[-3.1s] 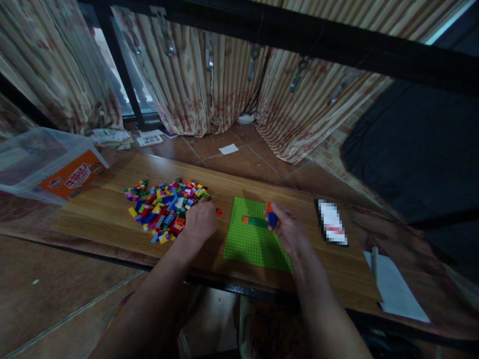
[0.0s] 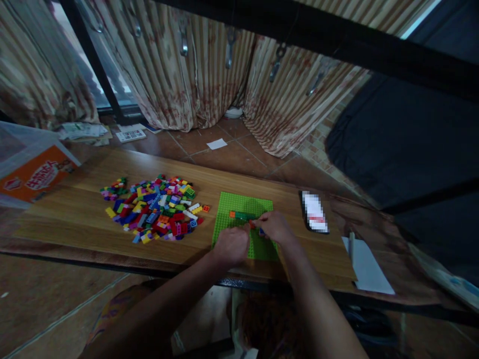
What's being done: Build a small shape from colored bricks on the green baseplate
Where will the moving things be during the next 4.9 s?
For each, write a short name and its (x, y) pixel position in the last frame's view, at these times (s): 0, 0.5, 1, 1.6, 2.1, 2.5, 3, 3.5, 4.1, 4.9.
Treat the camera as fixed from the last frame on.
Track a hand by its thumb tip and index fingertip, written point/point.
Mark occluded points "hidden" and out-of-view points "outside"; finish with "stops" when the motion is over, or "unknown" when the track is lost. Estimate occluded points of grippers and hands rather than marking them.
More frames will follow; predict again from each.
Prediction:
dark blue brick: (262, 232) (268, 226) (268, 235) (249, 245) (250, 243) (252, 232) stops
left hand: (247, 239)/(248, 232) (248, 235)/(249, 227) (245, 236)/(248, 229) (245, 242)/(248, 240) (240, 239)/(247, 237) (243, 240)/(250, 238) (246, 240)/(251, 231) (247, 241)/(252, 235) (244, 244)/(247, 241) (237, 231)/(243, 226)
right hand: (252, 223)/(256, 229) (268, 215)/(260, 219) (266, 230)/(261, 223) (252, 239)/(256, 232) (250, 252)/(251, 244) (255, 239)/(250, 231) (257, 231)/(257, 231) (253, 232)/(256, 232) (252, 232)/(255, 233) (263, 215)/(266, 222)

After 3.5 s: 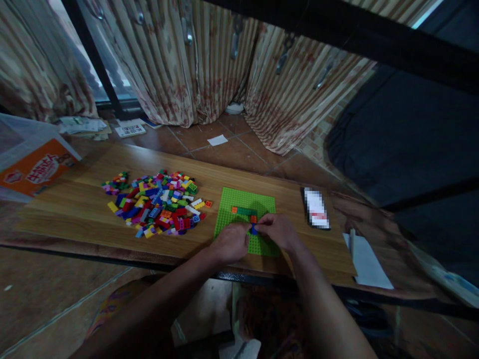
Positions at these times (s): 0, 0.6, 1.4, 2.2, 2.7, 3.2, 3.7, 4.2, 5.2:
left hand: (248, 237)/(254, 231) (246, 240)/(249, 236) (239, 226)/(245, 222) (230, 210)/(235, 200) (231, 213)/(234, 201) (221, 201)/(226, 192) (163, 171)/(161, 163) (144, 168)/(143, 163) (191, 199)/(195, 197)
right hand: (255, 228)/(258, 228) (254, 228)/(257, 228) (265, 211)/(267, 218) (266, 202)/(265, 207) (259, 209)/(255, 211) (271, 203)/(268, 203) (220, 218)/(214, 217) (187, 234)/(181, 220) (189, 204)/(195, 195)

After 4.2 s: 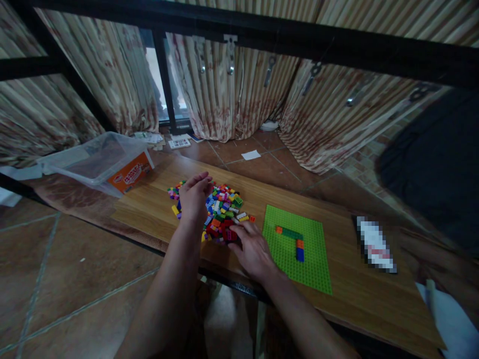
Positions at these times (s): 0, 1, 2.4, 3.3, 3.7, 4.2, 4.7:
light blue brick: hidden (245, 210) (257, 213) (247, 217) (244, 219) (246, 218) (248, 215)
left hand: (212, 180)/(209, 175) (249, 212)/(249, 210) (260, 223)/(265, 219) (242, 223)/(251, 224) (238, 221)/(246, 219) (245, 225)/(255, 223) (252, 221)/(254, 221)
right hand: (233, 244)/(229, 230) (245, 217)/(247, 208) (260, 217)/(259, 210) (248, 219)/(247, 215) (246, 223)/(244, 220) (248, 220)/(249, 219) (254, 218)/(253, 215)

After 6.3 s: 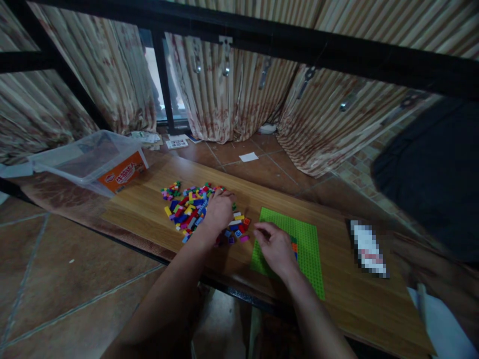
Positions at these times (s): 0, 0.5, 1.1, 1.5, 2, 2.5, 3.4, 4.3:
dark green brick: hidden hidden hidden (248, 202) (280, 225) (284, 229) (274, 238) (273, 239)
left hand: (229, 208)/(237, 203) (227, 212)/(235, 207) (232, 208)/(234, 205) (247, 203)/(250, 203) (284, 225)/(281, 220) (288, 233)/(286, 227) (264, 232)/(271, 231) (273, 239)/(271, 228)
right hand: (257, 231)/(251, 227) (260, 230)/(255, 228) (261, 232)/(256, 230) (268, 228)/(262, 225) (278, 232)/(277, 221) (282, 234)/(281, 227) (273, 245)/(271, 234) (288, 232)/(290, 227)

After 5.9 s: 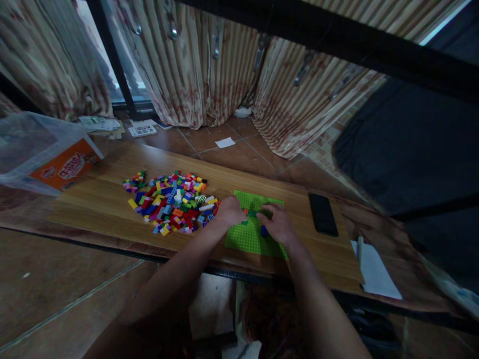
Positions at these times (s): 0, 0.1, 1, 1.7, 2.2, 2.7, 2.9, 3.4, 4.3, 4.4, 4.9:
red brick: hidden hidden hidden hidden hidden hidden hidden (219, 220) (249, 217) (255, 220) (247, 222)
left hand: (241, 219)/(241, 213) (242, 219)/(241, 212) (245, 219)/(239, 212) (245, 218)/(242, 216) (226, 184)/(226, 191) (218, 182)/(218, 188) (212, 181)/(212, 186) (200, 176)/(203, 179) (222, 188)/(223, 192) (226, 192)/(227, 196) (238, 221)/(242, 225)
right hand: (259, 213)/(260, 208) (262, 213)/(264, 208) (263, 239)/(263, 212) (262, 237)/(262, 211) (264, 211)/(260, 205) (246, 217)/(243, 214) (247, 217)/(243, 214) (222, 219)/(217, 218) (249, 221)/(245, 215) (254, 224)/(251, 220) (251, 228)/(246, 221)

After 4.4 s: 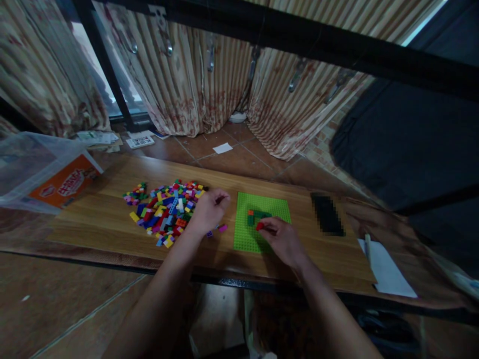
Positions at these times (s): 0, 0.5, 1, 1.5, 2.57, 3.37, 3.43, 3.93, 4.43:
red brick: (260, 226) (252, 229) (249, 226) (250, 227) hidden (251, 229) stops
left hand: (229, 200)/(230, 203) (243, 228)/(247, 232) (243, 229)/(248, 232) (247, 226)/(247, 230) unknown
right hand: (259, 231)/(256, 226) (256, 235)/(251, 227) (253, 231)/(249, 225) (252, 230)/(249, 222) (269, 217)/(268, 207) (288, 217)/(281, 214) (288, 218)/(281, 214) (281, 218)/(273, 214) (278, 216)/(271, 210)

